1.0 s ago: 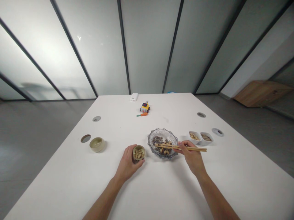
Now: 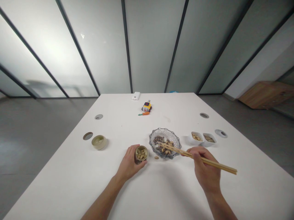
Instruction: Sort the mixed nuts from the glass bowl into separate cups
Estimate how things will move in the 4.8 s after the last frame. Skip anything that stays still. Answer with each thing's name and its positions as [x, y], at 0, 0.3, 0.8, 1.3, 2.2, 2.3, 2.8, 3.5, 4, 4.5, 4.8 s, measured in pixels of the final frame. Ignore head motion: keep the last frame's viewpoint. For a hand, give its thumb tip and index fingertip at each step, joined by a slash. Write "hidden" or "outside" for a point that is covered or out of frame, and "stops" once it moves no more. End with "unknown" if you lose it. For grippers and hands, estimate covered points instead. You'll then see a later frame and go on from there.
pair of wooden chopsticks: [198, 158] [186, 192] [170, 191] [172, 192] [186, 163] [186, 162] [188, 161] [190, 162] [191, 163] [191, 167] [192, 162]
right hand: [192, 152]/[191, 157] [178, 194]/[179, 194] [165, 190]/[163, 193] [167, 190]/[164, 191] [179, 160]/[179, 162] [179, 158]/[179, 160] [180, 157]/[180, 159] [181, 159]/[182, 159] [182, 159]/[182, 160] [181, 159]/[181, 161] [184, 157]/[183, 159]

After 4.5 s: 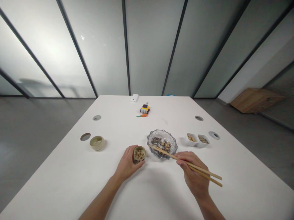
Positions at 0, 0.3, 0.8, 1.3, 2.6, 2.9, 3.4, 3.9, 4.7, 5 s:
pair of wooden chopsticks: [187, 164] [188, 160] [187, 160] [191, 162] [189, 151] [188, 151] [184, 152] [178, 167] [186, 157] [187, 157]
right hand: [177, 157]/[177, 159] [180, 156]/[179, 158] [180, 156]/[178, 157] [179, 154]/[178, 157] [186, 144]/[184, 148] [182, 146]/[181, 149] [178, 148]/[178, 150] [170, 159]/[170, 163] [178, 154]/[178, 156] [180, 153]/[180, 155]

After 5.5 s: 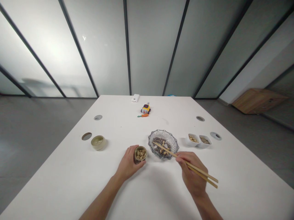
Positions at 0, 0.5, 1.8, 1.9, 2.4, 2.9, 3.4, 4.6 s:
pair of wooden chopsticks: [186, 163] [179, 160] [183, 159] [183, 159] [183, 159] [184, 160] [183, 164] [184, 158]

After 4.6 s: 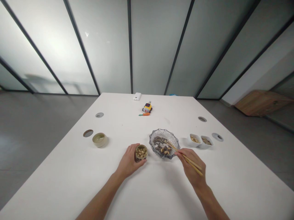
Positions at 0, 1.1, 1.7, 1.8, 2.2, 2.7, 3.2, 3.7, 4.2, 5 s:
pair of wooden chopsticks: [186, 158] [188, 165] [184, 164] [184, 163] [185, 163] [186, 167] [183, 163] [186, 164] [196, 165] [194, 157]
right hand: [177, 153]/[176, 154] [177, 159]/[177, 161] [175, 159]/[175, 162] [175, 159]/[175, 162] [178, 158]/[177, 161] [175, 159]/[175, 161] [175, 159]/[174, 161] [178, 158]/[176, 160] [187, 157]/[185, 159] [187, 150]/[185, 154]

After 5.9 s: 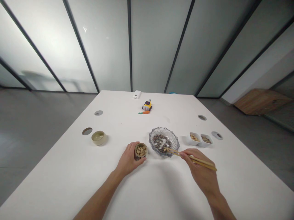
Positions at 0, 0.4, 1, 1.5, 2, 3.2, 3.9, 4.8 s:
pair of wooden chopsticks: [190, 158] [189, 158] [189, 159] [188, 157] [188, 157] [180, 169] [190, 160] [187, 160]
right hand: [181, 152]/[182, 156] [180, 152]/[180, 156] [179, 152]/[180, 157] [178, 153]/[179, 157] [178, 153]/[179, 156] [172, 161]/[171, 164] [180, 156]/[182, 160] [178, 157]/[178, 161]

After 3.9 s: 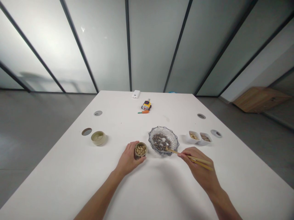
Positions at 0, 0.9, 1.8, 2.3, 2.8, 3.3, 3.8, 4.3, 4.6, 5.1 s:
pair of wooden chopsticks: [189, 158] [187, 158] [205, 177] outside [250, 192] [220, 167] [196, 152] [192, 153] [189, 148] [187, 151]
green ceramic cup with peanuts: [140, 150] [141, 151] [146, 158] [211, 171] [219, 155] [214, 152] stops
empty green ceramic cup: [98, 138] [98, 138] [98, 138] [98, 138] [98, 138] [98, 138] [96, 137] [104, 141] [132, 153] [136, 155]
left hand: [142, 157]/[140, 143] [143, 157]/[140, 143] [147, 165]/[147, 150] [219, 183]/[212, 164] [227, 165]/[218, 147] [150, 150]/[149, 142] [103, 135]/[94, 127] [113, 138]/[102, 132] [137, 153]/[131, 142] [139, 158]/[137, 145]
right hand: [180, 154]/[182, 158] [177, 155]/[178, 159] [190, 169]/[188, 170] outside/[279, 216] unknown

